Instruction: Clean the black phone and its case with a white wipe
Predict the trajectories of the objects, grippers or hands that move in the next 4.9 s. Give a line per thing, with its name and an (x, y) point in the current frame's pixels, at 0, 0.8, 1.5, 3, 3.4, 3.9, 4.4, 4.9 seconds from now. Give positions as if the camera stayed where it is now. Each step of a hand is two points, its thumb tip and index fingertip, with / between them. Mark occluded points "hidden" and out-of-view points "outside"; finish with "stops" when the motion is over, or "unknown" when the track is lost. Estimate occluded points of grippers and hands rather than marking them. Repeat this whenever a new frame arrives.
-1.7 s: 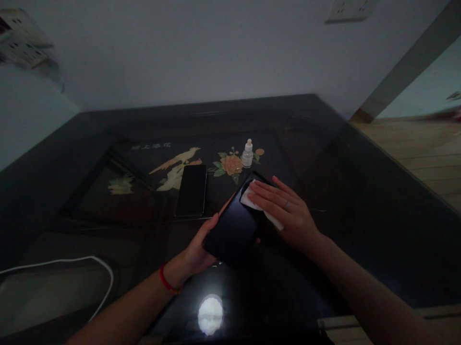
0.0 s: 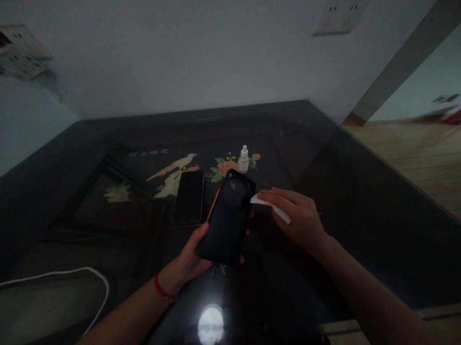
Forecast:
black phone case: (227, 218) (239, 234) hidden (233, 231) (237, 241) (235, 238) (223, 224) (236, 238)
white wipe: (269, 205) (264, 200) (219, 266) (278, 192) (241, 216) (241, 209) (250, 222) (260, 205)
left hand: (209, 222)/(235, 208) (233, 254)/(243, 212) unknown
right hand: (272, 205)/(258, 198) (271, 214)/(254, 201) (227, 293)/(207, 285) (280, 194)/(269, 179) (252, 225)/(233, 213) (249, 227)/(229, 214) (254, 228)/(239, 223) (264, 212)/(247, 198)

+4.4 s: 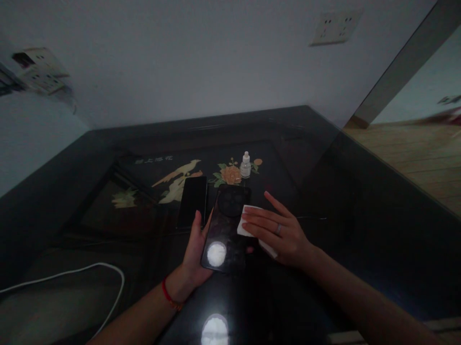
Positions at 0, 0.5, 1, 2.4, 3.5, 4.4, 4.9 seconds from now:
black phone case: (226, 229) (239, 243) (230, 235) (232, 239) (224, 228) (230, 233) (236, 238)
white wipe: (252, 227) (261, 210) (258, 224) (242, 227) (246, 228) (255, 220) (256, 210)
left hand: (205, 210)/(227, 204) (215, 216)/(243, 211) (208, 212)/(232, 205) (212, 214)/(234, 210) (202, 211)/(230, 207) (209, 212)/(234, 206) (214, 217)/(234, 208)
right hand: (256, 233)/(242, 228) (266, 217)/(248, 204) (267, 230)/(247, 220) (247, 243)/(230, 231) (252, 241)/(235, 233) (260, 229)/(244, 216) (261, 221)/(248, 204)

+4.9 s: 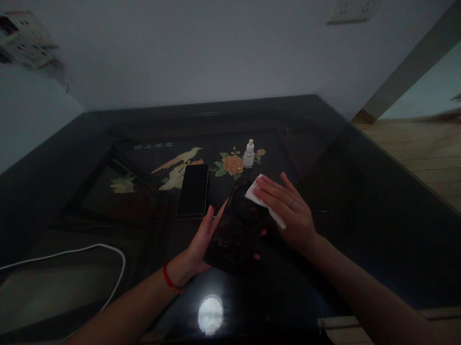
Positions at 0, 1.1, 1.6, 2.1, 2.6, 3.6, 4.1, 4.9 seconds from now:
black phone case: (237, 226) (240, 233) (230, 219) (228, 216) (225, 215) (229, 219) (241, 242) (241, 226)
white wipe: (261, 198) (255, 205) (264, 213) (257, 215) (251, 220) (263, 215) (252, 210) (226, 256)
left hand: (216, 204)/(236, 197) (221, 209)/(244, 199) (207, 200)/(232, 194) (203, 198)/(231, 195) (203, 198)/(233, 197) (207, 198)/(229, 191) (221, 213)/(246, 207) (215, 205)/(242, 203)
right hand: (265, 210)/(253, 192) (267, 217)/(248, 203) (270, 221)/(252, 211) (263, 229)/(246, 220) (256, 238)/(239, 227) (270, 224)/(251, 216) (262, 223)/(244, 205) (237, 269)/(215, 262)

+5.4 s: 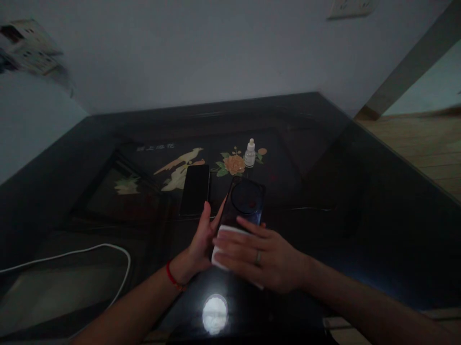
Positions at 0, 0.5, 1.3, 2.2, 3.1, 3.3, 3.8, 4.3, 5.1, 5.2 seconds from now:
black phone case: (239, 220) (233, 223) (227, 219) (240, 235) (238, 230) (237, 228) (236, 225) (238, 227) (240, 229) (243, 233)
white wipe: (230, 251) (248, 217) (263, 217) (251, 207) (251, 216) (276, 202) (263, 201) (265, 205) (263, 199) (256, 200)
left hand: (212, 202)/(240, 199) (211, 201)/(239, 198) (205, 198)/(242, 200) (221, 208)/(239, 200) (218, 204)/(236, 197) (215, 203)/(236, 195) (213, 203)/(233, 193) (217, 204)/(238, 196) (220, 206)/(239, 198) (224, 208)/(242, 198)
right hand: (242, 264)/(219, 255) (250, 235)/(233, 221) (269, 226)/(249, 214) (259, 222)/(242, 206) (258, 230)/(239, 216) (283, 210)/(269, 191) (269, 211)/(253, 199) (269, 218)/(253, 204) (268, 211)/(253, 193) (265, 211)/(248, 195)

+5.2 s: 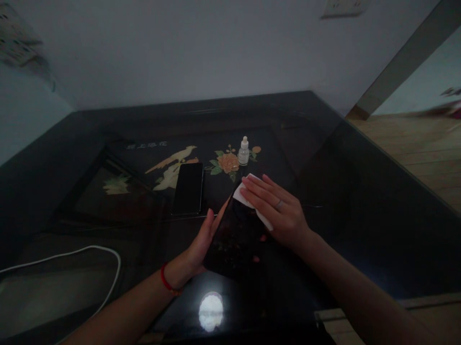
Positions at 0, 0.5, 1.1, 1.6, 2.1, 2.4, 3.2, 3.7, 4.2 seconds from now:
black phone case: (236, 230) (231, 223) (231, 225) (223, 213) (227, 195) (229, 190) (218, 176) stops
black smartphone: (188, 188) (188, 188) (188, 188) (188, 188) (188, 188) (188, 188) (188, 187) (182, 185) (232, 224)
white wipe: (249, 196) (253, 198) (241, 204) (281, 180) (281, 179) (279, 183) (273, 184) (271, 185) (277, 179)
left hand: (216, 206)/(235, 195) (210, 202)/(233, 195) (210, 201)/(230, 194) (209, 200)/(232, 196) (236, 188)/(218, 160) (239, 180)/(221, 157) (195, 185)/(183, 184) (187, 179)/(182, 165) (229, 234)/(217, 194)
right hand: (258, 207)/(240, 192) (259, 210)/(243, 193) (249, 216)/(230, 203) (285, 186)/(272, 167) (282, 181)/(268, 167) (281, 183)/(266, 169) (276, 186)/(262, 173) (274, 182)/(260, 173) (276, 180)/(265, 173)

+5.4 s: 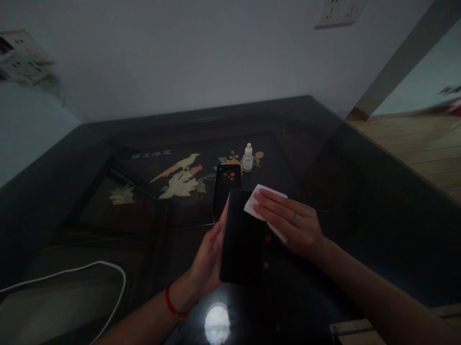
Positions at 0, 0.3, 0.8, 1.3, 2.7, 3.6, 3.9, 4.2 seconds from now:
black smartphone: (243, 236) (241, 233) (251, 242) (249, 240) (234, 228) (228, 225) stops
white wipe: (261, 206) (258, 211) (258, 201) (240, 240) (237, 271) (256, 246) (249, 253) (233, 259)
left hand: (221, 220)/(231, 204) (217, 216)/(228, 201) (222, 219)/(244, 207) (217, 215)/(241, 207) (206, 207)/(229, 198) (203, 206)/(227, 196) stops
right hand: (268, 224)/(251, 213) (265, 227)/(247, 216) (267, 219)/(250, 207) (248, 256)/(231, 248) (247, 283)/(230, 279) (264, 263)/(247, 257) (259, 266)/(243, 262) (244, 271)/(225, 269)

